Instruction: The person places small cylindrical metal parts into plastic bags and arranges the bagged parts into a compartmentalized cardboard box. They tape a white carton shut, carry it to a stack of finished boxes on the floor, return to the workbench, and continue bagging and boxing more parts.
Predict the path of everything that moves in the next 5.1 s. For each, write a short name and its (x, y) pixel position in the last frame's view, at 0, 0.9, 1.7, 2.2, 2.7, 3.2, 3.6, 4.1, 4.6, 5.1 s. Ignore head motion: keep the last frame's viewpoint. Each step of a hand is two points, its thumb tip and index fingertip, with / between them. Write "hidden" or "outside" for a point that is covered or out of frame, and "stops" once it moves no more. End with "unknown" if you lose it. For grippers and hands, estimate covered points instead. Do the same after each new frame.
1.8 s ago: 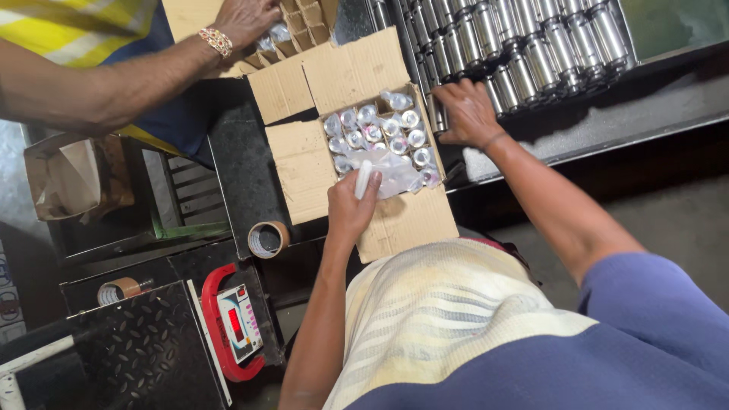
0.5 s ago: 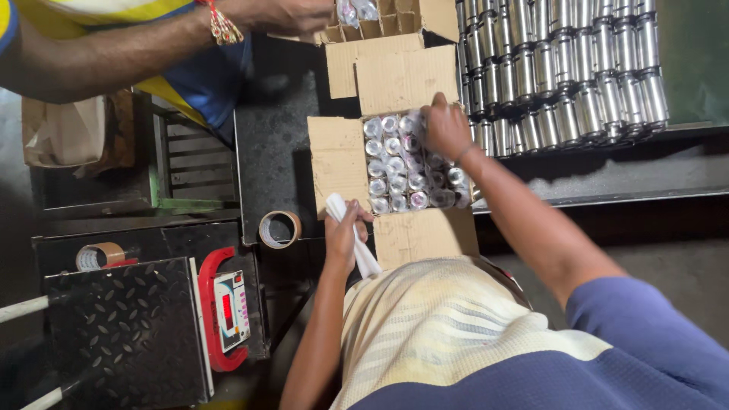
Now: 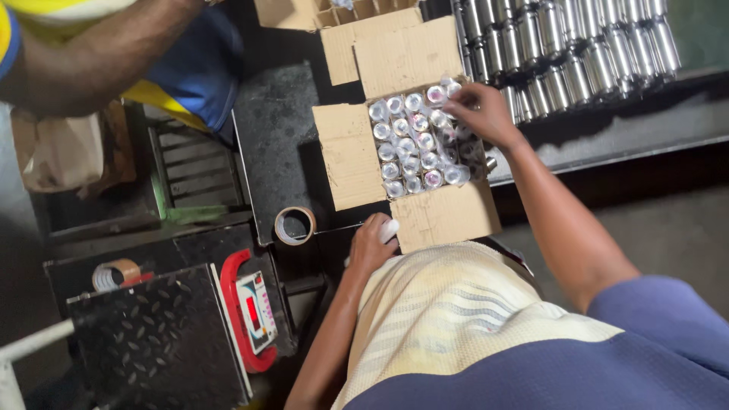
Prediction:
white cardboard carton with blue print: (421, 142) (394, 208) (385, 205) (396, 205) (405, 197) (402, 200) (402, 200) (404, 200) (400, 202) (408, 182)
brown packing tape roll: (295, 225) (295, 225) (295, 225) (295, 225) (291, 227) (409, 195) (416, 192) (403, 196) (398, 237) (395, 268)
bundle of small plastic bags: (386, 232) (322, 201) (315, 222) (358, 212) (407, 212) (367, 237) (377, 232) (380, 233) (364, 261) (351, 286)
left hand: (395, 233)/(387, 220) (343, 207)/(305, 183) (354, 201)/(344, 178) (374, 203)/(370, 180) (408, 221)/(401, 194) (414, 218)/(404, 195) (418, 219)/(398, 194) (421, 220)/(392, 219) (398, 248)/(377, 243) (380, 264)/(376, 259)
right hand: (449, 112)/(456, 103) (421, 184)/(433, 138) (394, 243)/(384, 210) (414, 236)/(429, 185) (315, 236)/(311, 231) (421, 202)/(419, 185) (400, 157)/(402, 157) (363, 161)/(365, 143) (363, 182)/(372, 172) (393, 237)/(389, 237)

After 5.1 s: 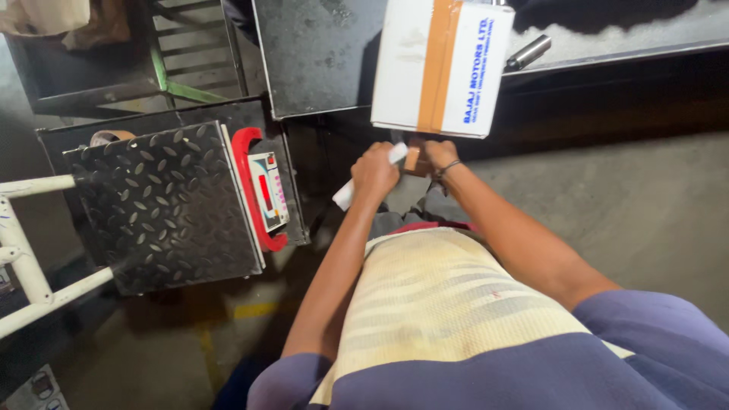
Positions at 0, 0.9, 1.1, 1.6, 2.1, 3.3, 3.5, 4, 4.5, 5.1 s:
white cardboard carton with blue print: (441, 66) (454, 84) (460, 74) (229, 167) (188, 172) (534, 288) (592, 295) (717, 348) outside outside
brown packing tape roll: (417, 159) (304, 78) stops
bundle of small plastic bags: (367, 178) (392, 162) (397, 139) (261, 255) (285, 273) (592, 265) (648, 254) outside outside outside
left hand: (400, 157)/(396, 151) (391, 121)/(399, 134) (398, 140)/(399, 135) (258, 244)/(258, 243) (258, 257)/(269, 251) (570, 274)/(560, 273) (636, 272)/(626, 268) outside/(718, 290) outside outside
right hand: (416, 131)/(410, 133) (495, 7)/(491, 5) outside (134, 96)/(145, 104) (187, 90)/(186, 85) (532, 361)/(539, 359) (619, 373)/(625, 367) outside outside outside

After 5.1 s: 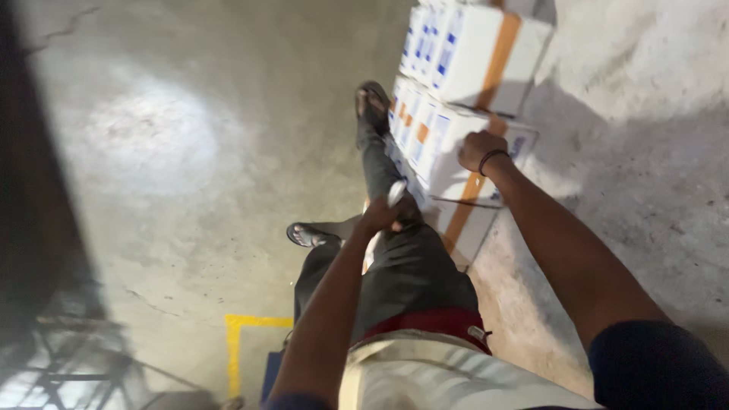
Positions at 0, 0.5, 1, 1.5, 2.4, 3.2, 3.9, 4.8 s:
bundle of small plastic bags: (394, 196) (278, 391) (282, 394) outside outside outside outside outside
left hand: (405, 206)/(404, 215) (273, 378)/(275, 368) (272, 386)/(281, 381) outside outside outside outside outside
right hand: (461, 155)/(468, 154) (289, 234)/(295, 230) (121, 309)/(131, 300) outside outside outside outside outside

